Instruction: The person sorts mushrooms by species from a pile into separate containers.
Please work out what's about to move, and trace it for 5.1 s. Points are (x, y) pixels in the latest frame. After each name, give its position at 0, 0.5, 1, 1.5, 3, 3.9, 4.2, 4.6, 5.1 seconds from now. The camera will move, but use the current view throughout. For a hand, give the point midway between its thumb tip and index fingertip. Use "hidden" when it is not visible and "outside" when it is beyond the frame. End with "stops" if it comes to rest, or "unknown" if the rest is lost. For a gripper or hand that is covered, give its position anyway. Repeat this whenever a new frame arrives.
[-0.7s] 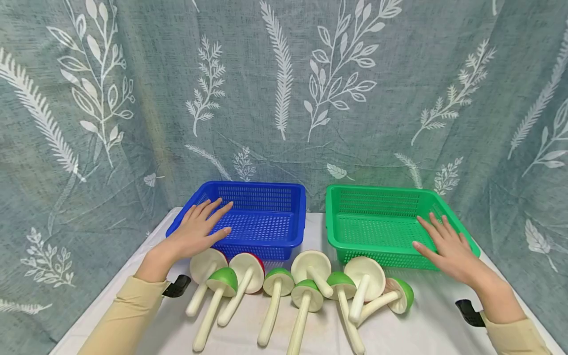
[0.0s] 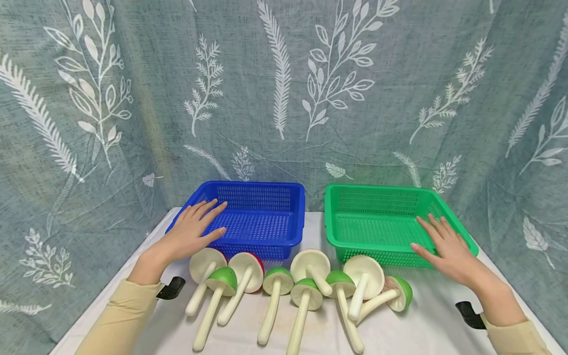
green-capped toy mushroom: (388, 297) (388, 297) (388, 297) (388, 297) (382, 300) (400, 303) (402, 305) (403, 305) (408, 301)
left hand: (217, 216) (207, 218) (193, 221) (183, 222) (176, 225) stops
right hand: (400, 228) (394, 235) (387, 243) (380, 253) (372, 297) (381, 303) (383, 304) (386, 302) (391, 298)

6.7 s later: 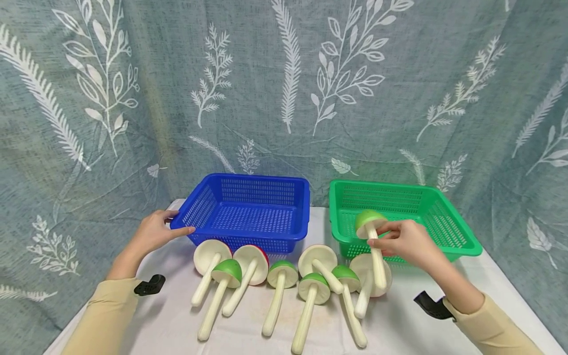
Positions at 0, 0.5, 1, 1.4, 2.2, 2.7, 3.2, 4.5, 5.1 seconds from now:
green-capped toy mushroom: (374, 240) (344, 219) (320, 209) (303, 207) (285, 204) (280, 207) (282, 212) (275, 219) (285, 219)
right hand: (357, 236) (330, 217) (305, 209) (289, 207) (272, 204) (270, 203) (273, 206) stops

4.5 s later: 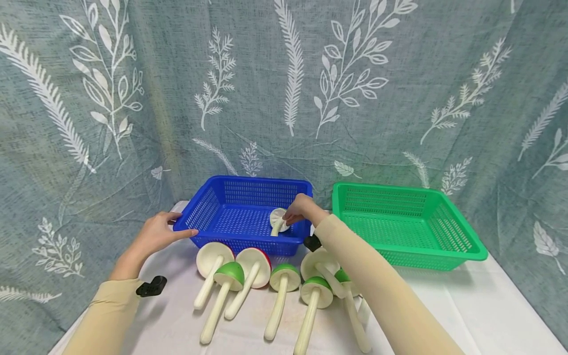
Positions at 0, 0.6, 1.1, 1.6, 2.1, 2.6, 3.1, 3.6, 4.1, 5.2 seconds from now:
right hand: (279, 210) (276, 210) (278, 215) (286, 228) (295, 251) (302, 283) (306, 310) (300, 318) (295, 313) (295, 313)

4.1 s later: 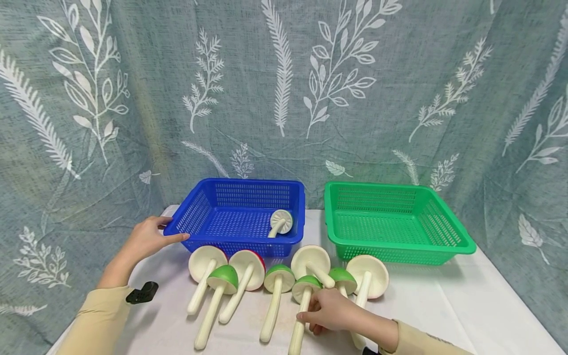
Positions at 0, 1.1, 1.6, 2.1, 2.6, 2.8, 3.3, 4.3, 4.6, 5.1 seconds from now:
green-capped toy mushroom: (304, 305) (301, 305) (300, 296) (296, 273) (290, 249) (287, 240) (276, 219) (265, 209) (259, 217) (255, 221)
right hand: (290, 314) (289, 314) (288, 303) (284, 279) (279, 257) (276, 248) (265, 225) (256, 209) stops

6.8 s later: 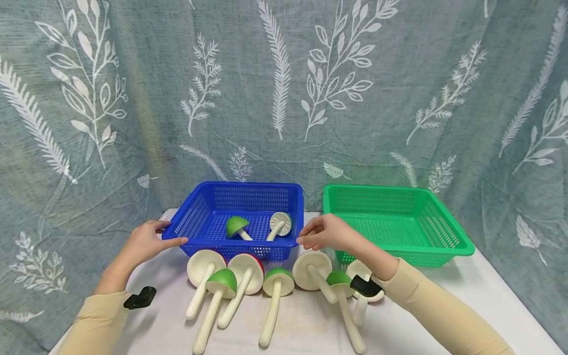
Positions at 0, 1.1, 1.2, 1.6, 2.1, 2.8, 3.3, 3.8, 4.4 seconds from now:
green-capped toy mushroom: (343, 302) (343, 302) (343, 302) (343, 302) (342, 302) (345, 299) (346, 283) (328, 256) (299, 231)
right hand: (288, 238) (333, 292) (334, 295) (332, 302) (331, 305) (333, 303) (333, 287) (315, 259) (287, 235)

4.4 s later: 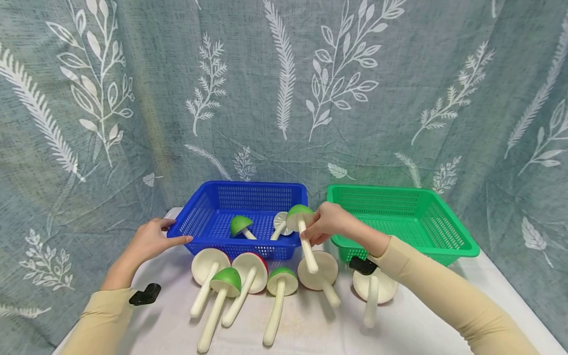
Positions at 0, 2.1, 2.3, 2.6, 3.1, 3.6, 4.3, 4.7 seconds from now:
green-capped toy mushroom: (304, 231) (259, 224) stops
right hand: (291, 235) (267, 208) unknown

